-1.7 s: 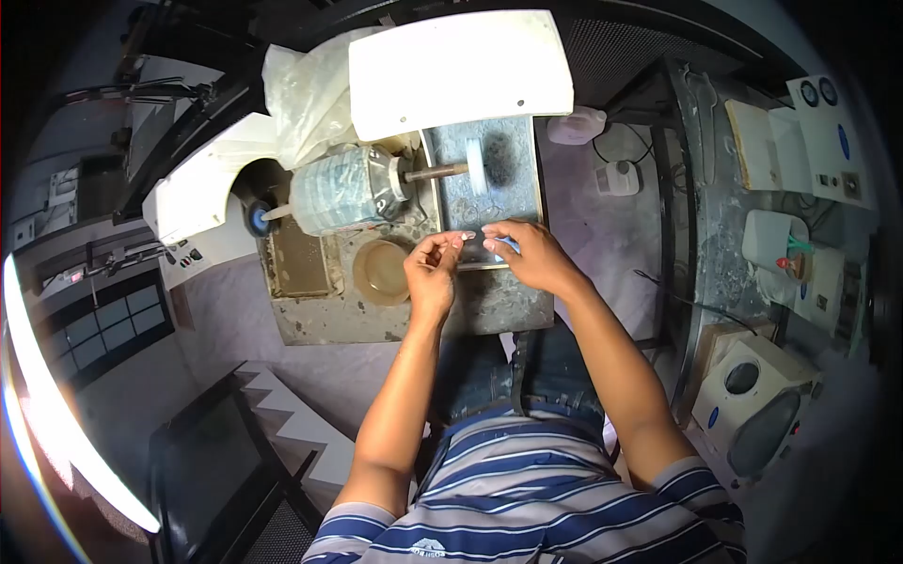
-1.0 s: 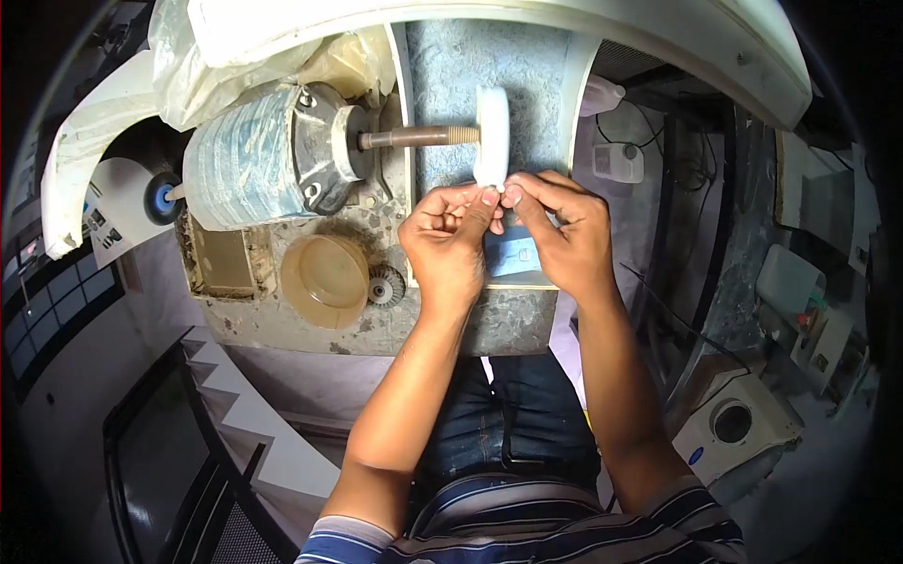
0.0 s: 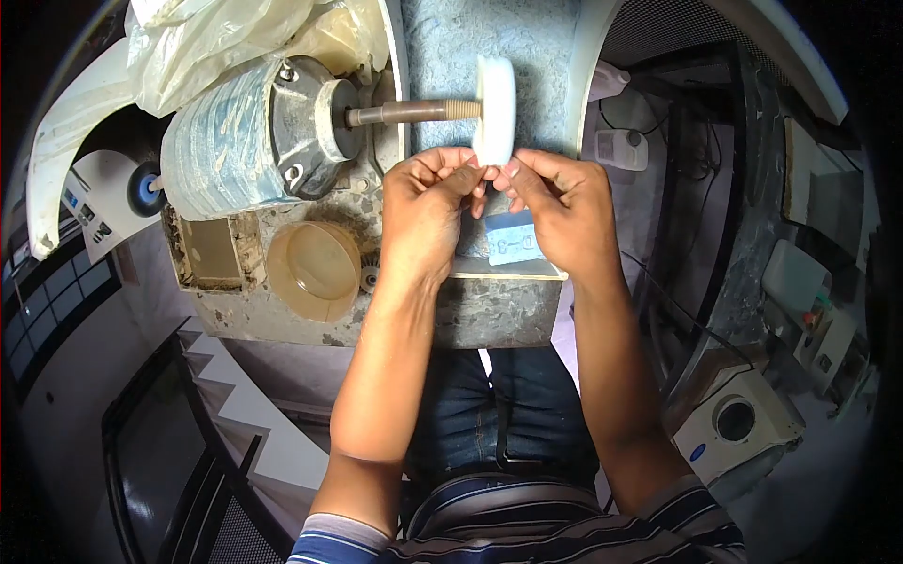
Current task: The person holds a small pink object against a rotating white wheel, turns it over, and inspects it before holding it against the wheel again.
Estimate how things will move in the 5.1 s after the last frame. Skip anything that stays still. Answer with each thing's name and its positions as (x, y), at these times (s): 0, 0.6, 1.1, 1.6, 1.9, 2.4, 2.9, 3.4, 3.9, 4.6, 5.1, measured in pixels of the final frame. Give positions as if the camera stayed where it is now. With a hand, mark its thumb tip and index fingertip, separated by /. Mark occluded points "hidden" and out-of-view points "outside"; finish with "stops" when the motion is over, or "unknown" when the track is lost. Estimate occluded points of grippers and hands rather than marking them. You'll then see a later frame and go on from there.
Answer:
left hand: (479, 165)/(490, 163) (482, 167)/(487, 161) (467, 160)/(477, 161) (476, 168)/(478, 163) (487, 169)/(493, 166) (487, 178)/(492, 171) (483, 167)/(485, 160) (478, 170)/(471, 160) (475, 171)/(479, 159) stops
right hand: (509, 165)/(498, 165) (513, 172)/(504, 168) (506, 174)/(493, 176) (512, 179)/(502, 175) (522, 171)/(514, 170) (521, 172)/(512, 176) (521, 169)/(515, 165) (522, 175)/(518, 163) (521, 172)/(517, 170) (502, 173)/(498, 172) (502, 176)/(500, 170)

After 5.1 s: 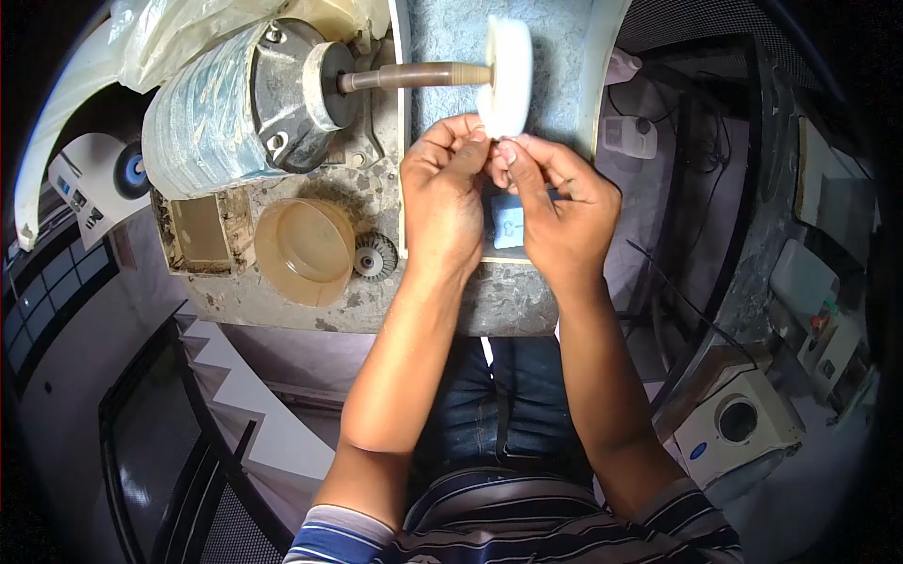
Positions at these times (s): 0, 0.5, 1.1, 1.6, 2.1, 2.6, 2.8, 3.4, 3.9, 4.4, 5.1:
small pink dental prosthesis: (494, 138) (489, 139) (496, 141) (505, 143) (496, 139) (499, 139) (499, 139) (504, 141) (509, 144) (513, 142) (518, 138)
left hand: (481, 127)/(493, 127) (475, 132)/(472, 125) (488, 141)/(477, 131) (489, 139)/(490, 136) (479, 132)/(485, 132) (483, 134)/(487, 130) (480, 134)/(484, 130) (488, 144)/(495, 141) (497, 153)/(502, 149) (498, 150)/(499, 147) (505, 145)/(504, 148)
right hand: (512, 150)/(510, 143) (512, 150)/(519, 141) (526, 151)/(528, 140) (522, 159)/(524, 145) (513, 154)/(510, 142) (519, 154)/(519, 140) (516, 156)/(516, 141) (523, 155)/(515, 145) (529, 157)/(520, 147) (528, 157)/(520, 147) (540, 141)/(527, 136)

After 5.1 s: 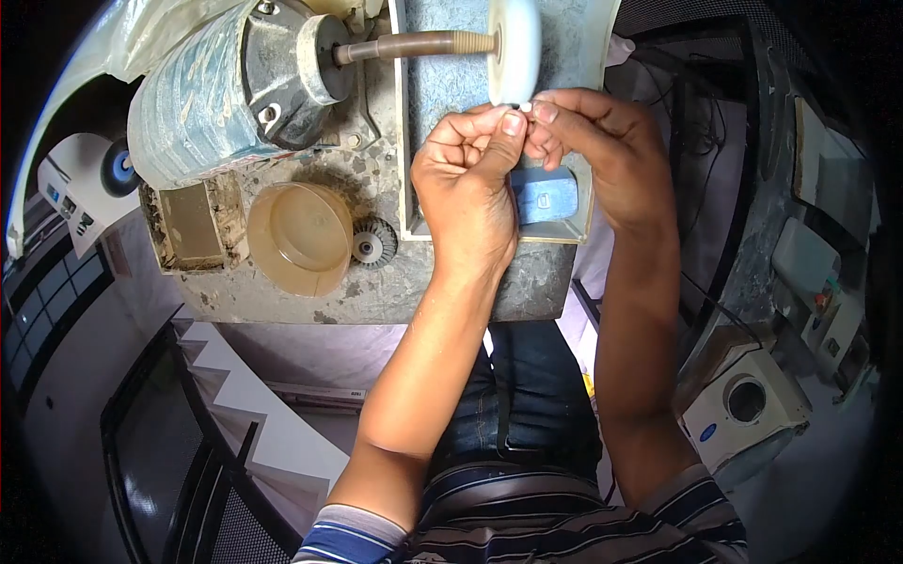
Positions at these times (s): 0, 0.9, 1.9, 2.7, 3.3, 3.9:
left hand: (512, 114)/(510, 117) (506, 120)/(502, 115) (499, 115)/(491, 109) stops
right hand: (548, 109)/(534, 106) (545, 130)/(535, 108) (537, 132)/(533, 108) stops

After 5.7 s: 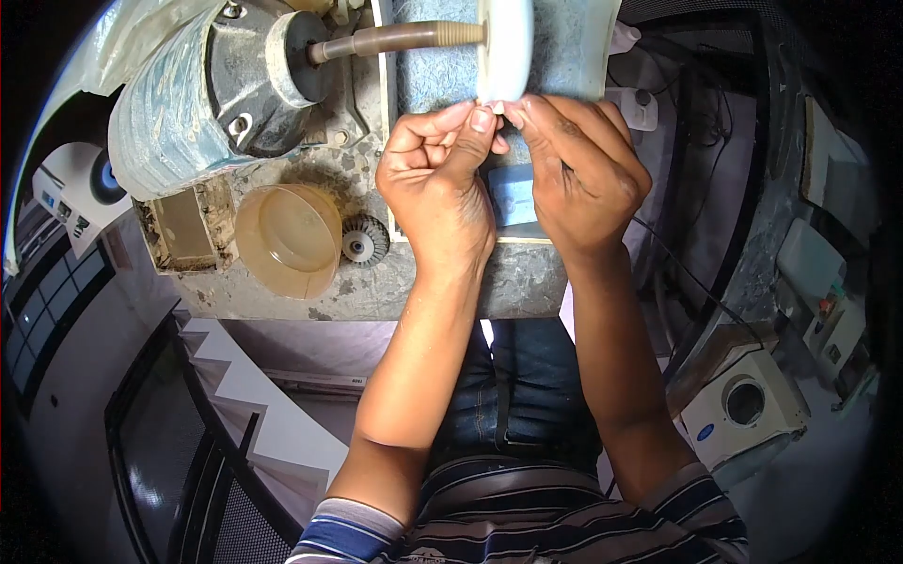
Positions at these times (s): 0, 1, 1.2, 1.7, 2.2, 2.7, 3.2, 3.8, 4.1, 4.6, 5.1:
small pink dental prosthesis: (497, 107) (504, 108) (503, 108) (505, 108) (499, 107) (507, 108) (506, 110) (498, 107) (501, 106) (485, 109) (484, 139)
right hand: (530, 114)/(531, 100) (535, 120)/(533, 104) (534, 120)/(532, 103) (534, 120)/(532, 106) (525, 121)/(523, 107) (533, 122)/(530, 108) (536, 125)/(531, 109) (531, 120)/(530, 106) (532, 118)/(531, 104) (520, 132)/(516, 110) (526, 153)/(524, 131)

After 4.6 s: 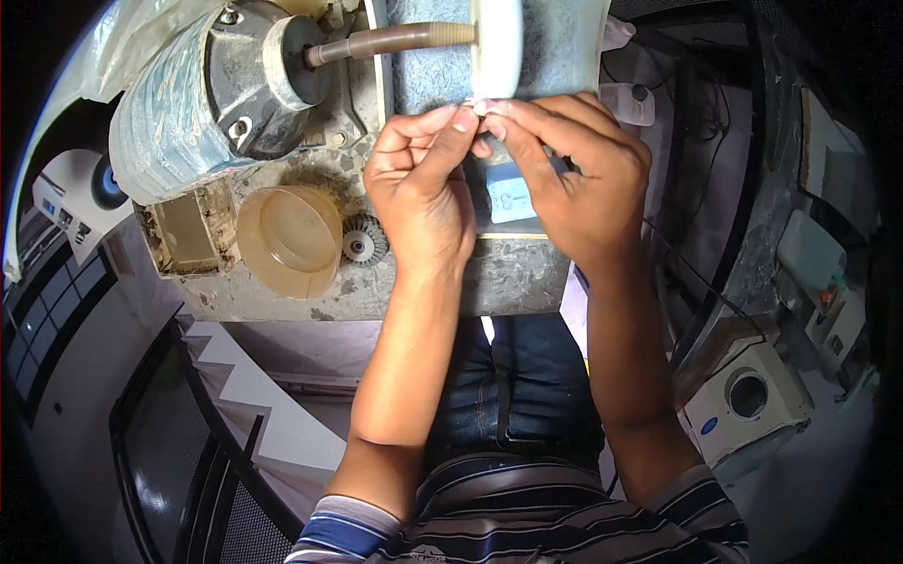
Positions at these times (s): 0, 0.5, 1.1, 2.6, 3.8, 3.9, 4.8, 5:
small pink dental prosthesis: (480, 107) (479, 137) (492, 111) (481, 112) outside hidden hidden hidden
left hand: (464, 119)/(451, 116) (462, 153)/(451, 147) (477, 119)/(476, 108) (452, 93)/(467, 93) outside unknown
right hand: (514, 129)/(510, 107) (521, 149)/(518, 127) (521, 130)/(514, 113) (497, 113)/(495, 113) unknown

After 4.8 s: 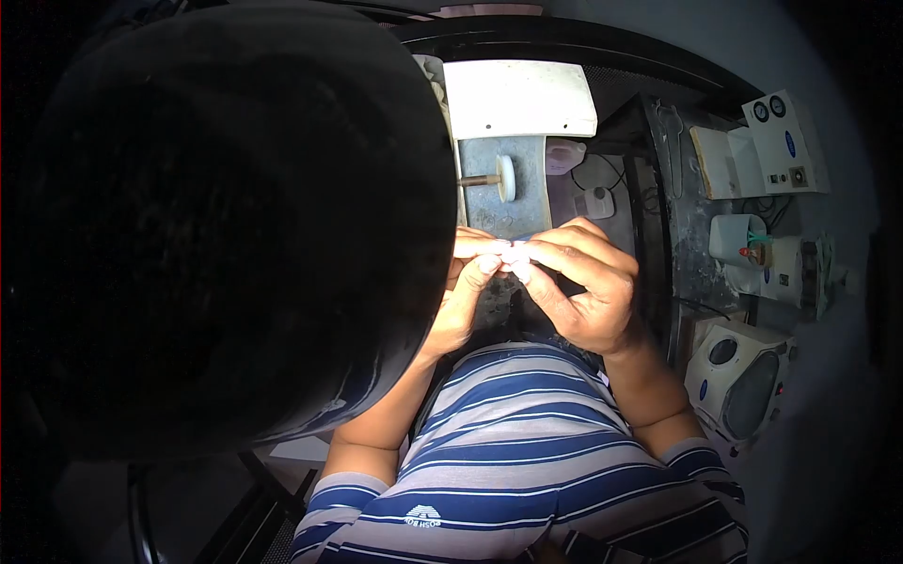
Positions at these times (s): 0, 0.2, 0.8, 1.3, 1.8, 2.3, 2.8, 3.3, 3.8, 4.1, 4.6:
small pink dental prosthesis: (511, 254) (507, 257) (511, 260) (520, 262) (520, 249) (508, 209) stops
left hand: (497, 259)/(502, 247) (493, 262)/(497, 250) (501, 269)/(503, 256) (507, 271)/(510, 259) (510, 257)/(513, 245) (499, 204)/(505, 204) (494, 198)/(499, 197) stops
right hand: (529, 263)/(529, 248) (525, 265)/(528, 251) (531, 270)/(530, 256) (539, 270)/(538, 256) (540, 255)/(539, 242) (515, 210)/(512, 204) stops

